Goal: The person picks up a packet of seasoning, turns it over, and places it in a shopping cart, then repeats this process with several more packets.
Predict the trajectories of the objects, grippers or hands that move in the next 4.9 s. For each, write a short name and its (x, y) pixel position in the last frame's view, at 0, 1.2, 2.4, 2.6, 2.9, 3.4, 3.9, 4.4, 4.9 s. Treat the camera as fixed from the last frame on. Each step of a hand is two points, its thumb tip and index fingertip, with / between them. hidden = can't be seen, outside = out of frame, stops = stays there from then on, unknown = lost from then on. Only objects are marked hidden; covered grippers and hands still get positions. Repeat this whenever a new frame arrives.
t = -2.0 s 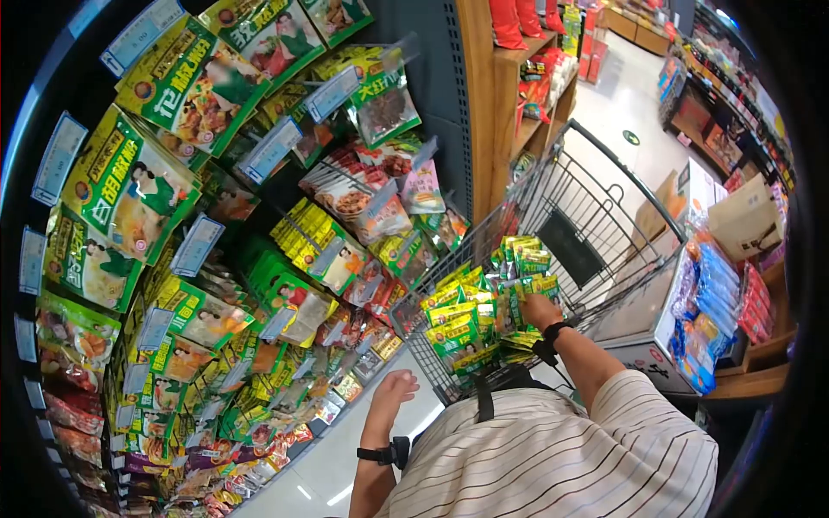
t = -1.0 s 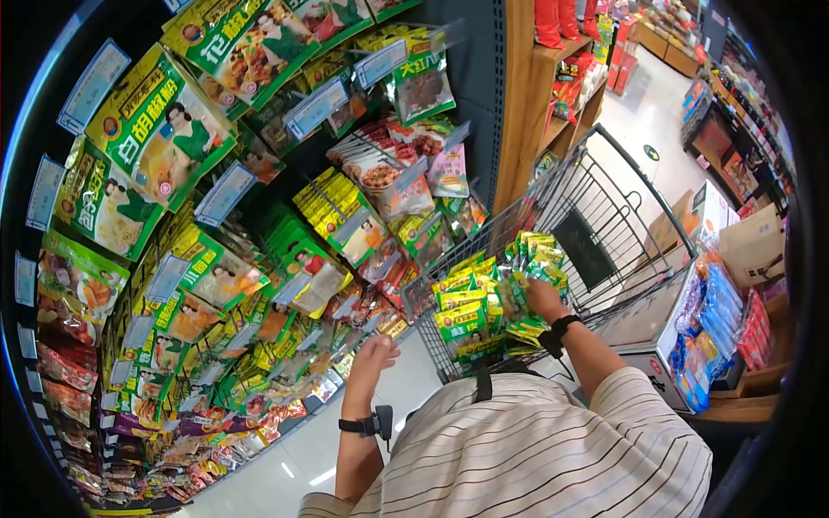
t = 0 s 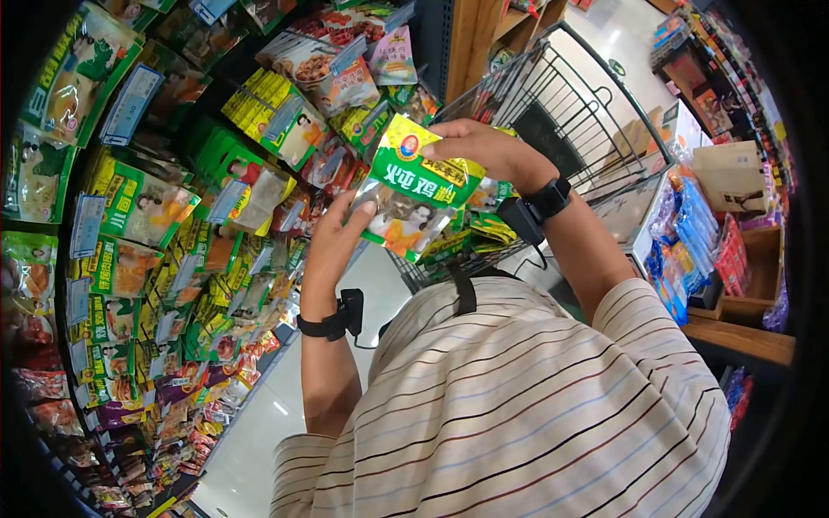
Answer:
green and yellow chicken stew seasoning packet: (414, 189) (393, 183) (342, 175) (336, 173) (330, 171) (333, 164) (346, 157) (352, 144) (273, 123)
left hand: (369, 205)/(367, 197) (381, 218)/(376, 204) (335, 218)/(330, 197) (326, 217)/(323, 195) (320, 213)/(314, 189) (325, 208)/(321, 184) (336, 202)/(332, 180) (339, 189)/(338, 169) (271, 161)/(270, 145)
right hand: (424, 152)/(408, 155) (433, 128)/(425, 144) (383, 116)/(383, 133) (380, 113)/(381, 130) (375, 100)/(371, 117) (378, 94)/(367, 108) (390, 91)/(375, 106) (394, 74)/(375, 91) (392, 72)/(371, 80)

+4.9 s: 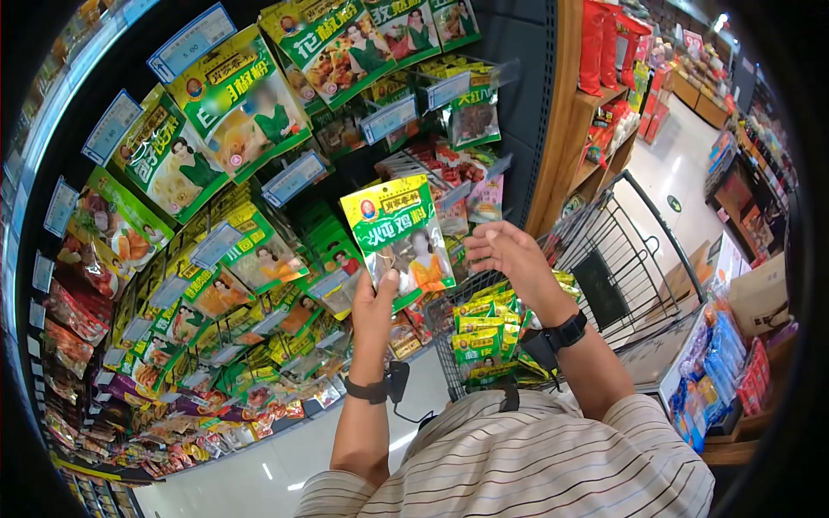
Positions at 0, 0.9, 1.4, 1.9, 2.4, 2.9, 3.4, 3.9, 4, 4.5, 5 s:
green and yellow chicken stew seasoning packet: (399, 242) (377, 192) (373, 185) (385, 162) (389, 164) (389, 171) (382, 157) (381, 160) (383, 159) (389, 165) (393, 174)
blue and white price tag holder: (389, 119) (389, 119) (391, 119) (395, 116) (403, 113) (410, 111) stops
left hand: (392, 271)/(390, 257) (373, 225)/(370, 224) (367, 216)/(363, 221) (379, 198)/(376, 195) (383, 195)/(378, 195) (384, 207)/(378, 205) (381, 192)/(377, 192) (384, 193)/(379, 198) (384, 191)/(380, 198) (388, 195)/(383, 204) (390, 204)/(386, 212)
right hand: (493, 231)/(476, 231) (407, 122)/(402, 126) (408, 112)/(401, 123) (417, 109)/(406, 118) (429, 105)/(410, 116) (434, 113)/(422, 117) (438, 108)/(426, 113) (437, 109)/(425, 113) (435, 108)/(421, 112) (423, 113)/(413, 113) (419, 109)/(408, 113)

